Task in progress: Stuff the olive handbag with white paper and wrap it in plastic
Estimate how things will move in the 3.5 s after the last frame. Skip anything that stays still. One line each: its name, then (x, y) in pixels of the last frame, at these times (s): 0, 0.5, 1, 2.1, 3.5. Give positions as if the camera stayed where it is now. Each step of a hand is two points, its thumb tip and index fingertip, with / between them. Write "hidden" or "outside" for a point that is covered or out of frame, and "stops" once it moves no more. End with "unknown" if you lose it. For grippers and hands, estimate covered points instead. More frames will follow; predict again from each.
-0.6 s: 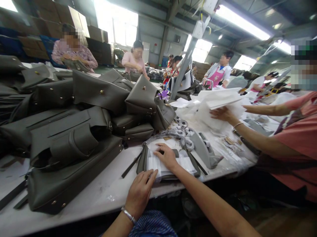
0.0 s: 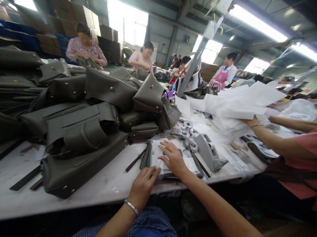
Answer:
left hand: (152, 179)/(160, 169) (153, 178)/(160, 169) (153, 178)/(160, 169) (151, 179)/(159, 167) (146, 175)/(156, 168)
right hand: (159, 156)/(158, 145) (156, 158)/(154, 154) (159, 156)/(157, 156) (156, 155)/(156, 157) (156, 156)/(157, 154)

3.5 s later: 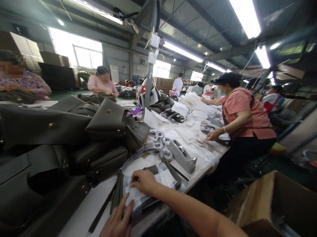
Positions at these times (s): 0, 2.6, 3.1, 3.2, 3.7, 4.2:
right hand: (130, 187)/(132, 183) (202, 168)/(202, 172) (208, 173)/(205, 173) (196, 177)/(193, 178) (137, 195)/(140, 192) (134, 189)/(134, 185)

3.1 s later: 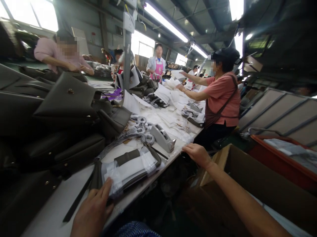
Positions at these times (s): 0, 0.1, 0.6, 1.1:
right hand: (184, 151)/(181, 151) (173, 156)/(171, 156) (117, 180)/(119, 176) (114, 174)/(114, 170)

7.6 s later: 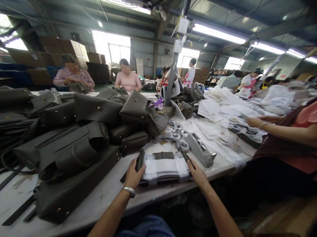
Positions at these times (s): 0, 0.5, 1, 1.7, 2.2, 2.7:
olive handbag with white wrapping: (163, 166) (161, 167) (151, 171) (151, 171) (152, 171) (145, 177)
clear plastic wrap strip: (150, 169) (147, 171) (136, 180) (137, 179) (139, 180) (133, 187)
coiled strap wrapped in white: (184, 146) (184, 146) (183, 148) (182, 149) (185, 152) (142, 158)
left hand: (143, 164)/(137, 158) (135, 181)/(129, 168) (108, 162)/(115, 154) (132, 145)/(137, 143) (153, 142)/(152, 145) (150, 144)/(148, 146)
right hand: (188, 161)/(188, 159) (190, 161)/(187, 156) (173, 154)/(173, 154) (184, 151)/(183, 147) (189, 159)/(185, 153) (153, 162)/(147, 158)

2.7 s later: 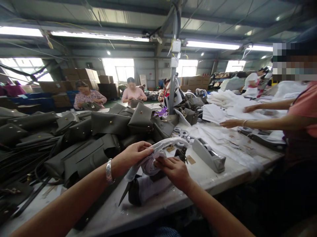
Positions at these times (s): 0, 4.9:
coiled strap wrapped in white: (151, 163) (167, 169)
right hand: (161, 166)/(155, 163) (167, 171)/(161, 170)

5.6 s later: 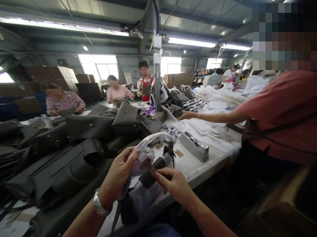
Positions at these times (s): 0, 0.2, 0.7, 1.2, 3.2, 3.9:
olive handbag with white wrapping: (146, 186) (145, 186) (147, 181) (150, 177) (157, 178) (155, 175)
coiled strap wrapped in white: (143, 160) (146, 159) (149, 162) (144, 169) (145, 178) (149, 173)
left hand: (140, 151)/(143, 148) (144, 155)/(146, 149) (147, 164)/(152, 154) (149, 164)/(142, 156) (141, 174)/(141, 166) (143, 178)/(147, 167)
right hand: (154, 173)/(151, 176) (150, 168)/(147, 172) (154, 162)/(149, 172) (151, 162)/(148, 167) (147, 168)/(146, 171) (147, 166)/(148, 175)

